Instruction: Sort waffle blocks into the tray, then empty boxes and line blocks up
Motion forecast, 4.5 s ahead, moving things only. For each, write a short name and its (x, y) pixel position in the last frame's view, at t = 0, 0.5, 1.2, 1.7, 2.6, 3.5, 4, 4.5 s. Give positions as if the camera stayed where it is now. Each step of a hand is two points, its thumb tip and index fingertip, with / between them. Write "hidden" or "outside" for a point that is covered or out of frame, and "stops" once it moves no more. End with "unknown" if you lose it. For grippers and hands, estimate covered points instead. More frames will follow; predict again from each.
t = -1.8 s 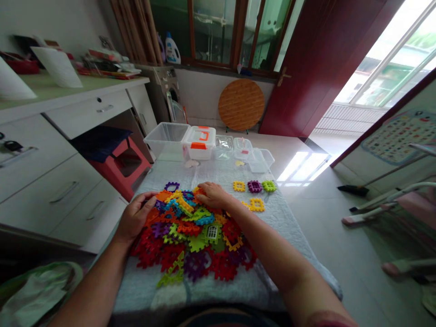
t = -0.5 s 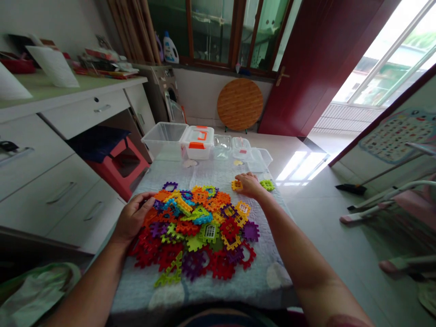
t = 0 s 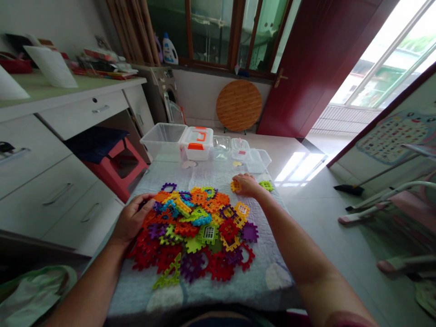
right hand: (238, 192)/(233, 184) (254, 192)/(248, 177) (258, 188)/(254, 173) (268, 192)/(261, 182) (269, 192)/(262, 180) (242, 185)/(239, 173) (252, 191)/(248, 182) (245, 208)/(244, 203)

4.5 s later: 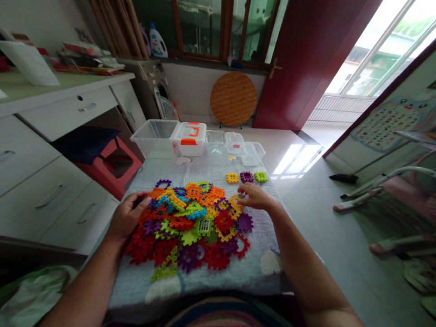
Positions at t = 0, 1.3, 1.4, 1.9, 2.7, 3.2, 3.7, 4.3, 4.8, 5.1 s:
yellow waffle block with white window: (236, 202) (238, 208) (237, 208) (247, 197) (247, 197) (247, 195) (238, 179) (232, 178) (233, 178) hidden
yellow square waffle block: hidden (248, 192) (248, 192) (250, 186) (247, 195) (247, 194) (238, 177) (232, 176) stops
right hand: (240, 201)/(239, 196) (231, 227)/(231, 207) (231, 225)/(231, 206) (252, 188)/(253, 185) (247, 204)/(247, 193) (244, 201)/(244, 191) (238, 185)/(236, 175) (233, 185)/(231, 176) (231, 202)/(224, 190) (233, 209)/(224, 198)

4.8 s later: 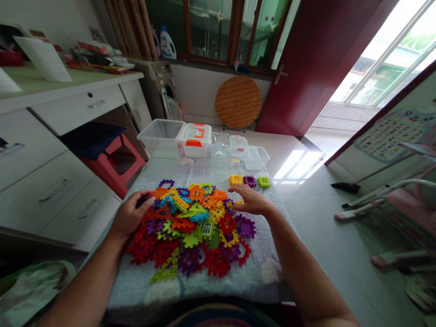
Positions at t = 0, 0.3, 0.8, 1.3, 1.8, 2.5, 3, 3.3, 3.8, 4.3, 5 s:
purple waffle block with white window: (230, 205) (232, 205) (251, 194) (249, 198) (249, 199) (244, 198) (230, 201) stops
solid purple waffle block: (247, 228) (247, 228) (247, 228) (247, 228) (247, 228) (247, 228) (247, 228) (248, 229) (251, 209) stops
purple square waffle block: (239, 221) (239, 221) (239, 221) (239, 221) (239, 221) (239, 221) (239, 221) (239, 221) (239, 221) (242, 222) (260, 203)
right hand: (233, 206)/(227, 193) (235, 213)/(226, 201) (251, 192)/(249, 194) (252, 193)/(251, 191) (251, 195)/(249, 195) (242, 198)/(240, 193) (242, 198)/(241, 199) (246, 238)/(241, 217) (252, 206)/(252, 214) (244, 230)/(248, 222) (264, 207)/(265, 208)

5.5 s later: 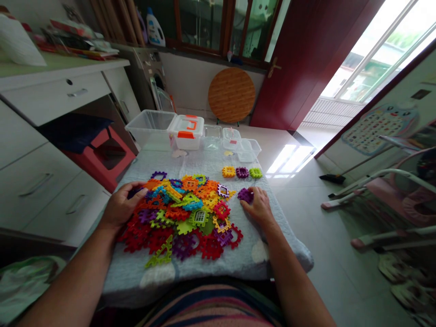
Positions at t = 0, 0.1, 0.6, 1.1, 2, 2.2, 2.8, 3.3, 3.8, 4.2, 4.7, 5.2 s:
solid purple waffle block: (245, 196) (245, 196) (244, 196) (242, 172) hidden hidden hidden hidden hidden hidden hidden hidden
purple square waffle block: (245, 194) (245, 194) (244, 195) (242, 171) stops
orange square waffle block: (211, 187) (211, 187) (211, 187) (211, 187) (211, 187) (211, 187) (211, 187) (211, 186) (217, 184) (229, 184) stops
right hand: (243, 200)/(247, 192) (244, 200)/(245, 191) (244, 202)/(245, 192) (245, 177)/(241, 168) (226, 186)/(222, 178) (217, 193)/(216, 185) (219, 189)/(217, 186) (215, 192)/(216, 192) (221, 190)/(218, 185) (230, 190)/(227, 185) (239, 179)/(235, 180) (197, 191)/(192, 182)

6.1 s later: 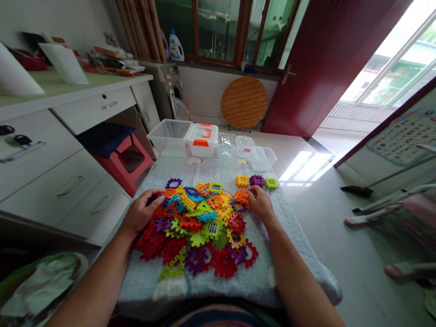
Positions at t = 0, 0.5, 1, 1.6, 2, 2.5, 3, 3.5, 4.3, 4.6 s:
orange square waffle block: (243, 200) (243, 197) (241, 196) (226, 183) (227, 181) (228, 182) (228, 183) (226, 181) hidden hidden
orange square waffle block: (242, 196) (242, 195) (241, 194) (227, 182) stops
lime green waffle block with opening: (216, 187) (216, 187) (216, 187) (216, 187) (216, 187) (216, 187) (216, 187) (216, 187) (229, 183) (243, 200)
right hand: (249, 192)/(248, 194) (243, 200)/(243, 191) (237, 201)/(239, 191) (227, 187)/(225, 176) (227, 187)/(223, 173) (231, 184)/(228, 173) (231, 187)/(226, 176) (228, 185)/(224, 175) (231, 187)/(230, 186) (247, 199)/(242, 195)

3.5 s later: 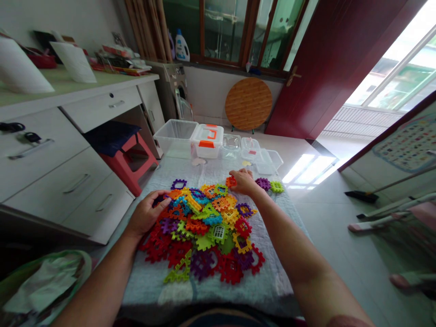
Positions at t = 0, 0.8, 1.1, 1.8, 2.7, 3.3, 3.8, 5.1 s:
lime green waffle block with opening: (221, 190) (236, 186) (249, 203) (251, 205) (262, 206) (278, 185) stops
purple open-frame waffle block: (178, 183) (178, 183) (178, 183) (178, 183) (178, 183) (178, 183) (178, 183) (171, 177)
right hand: (233, 187)/(229, 177) (237, 190)/(236, 189) (253, 202)/(248, 198) (247, 210)/(247, 201) (260, 214)/(257, 203) (280, 190)/(274, 181) (276, 187)/(273, 177) (251, 202)/(249, 205)

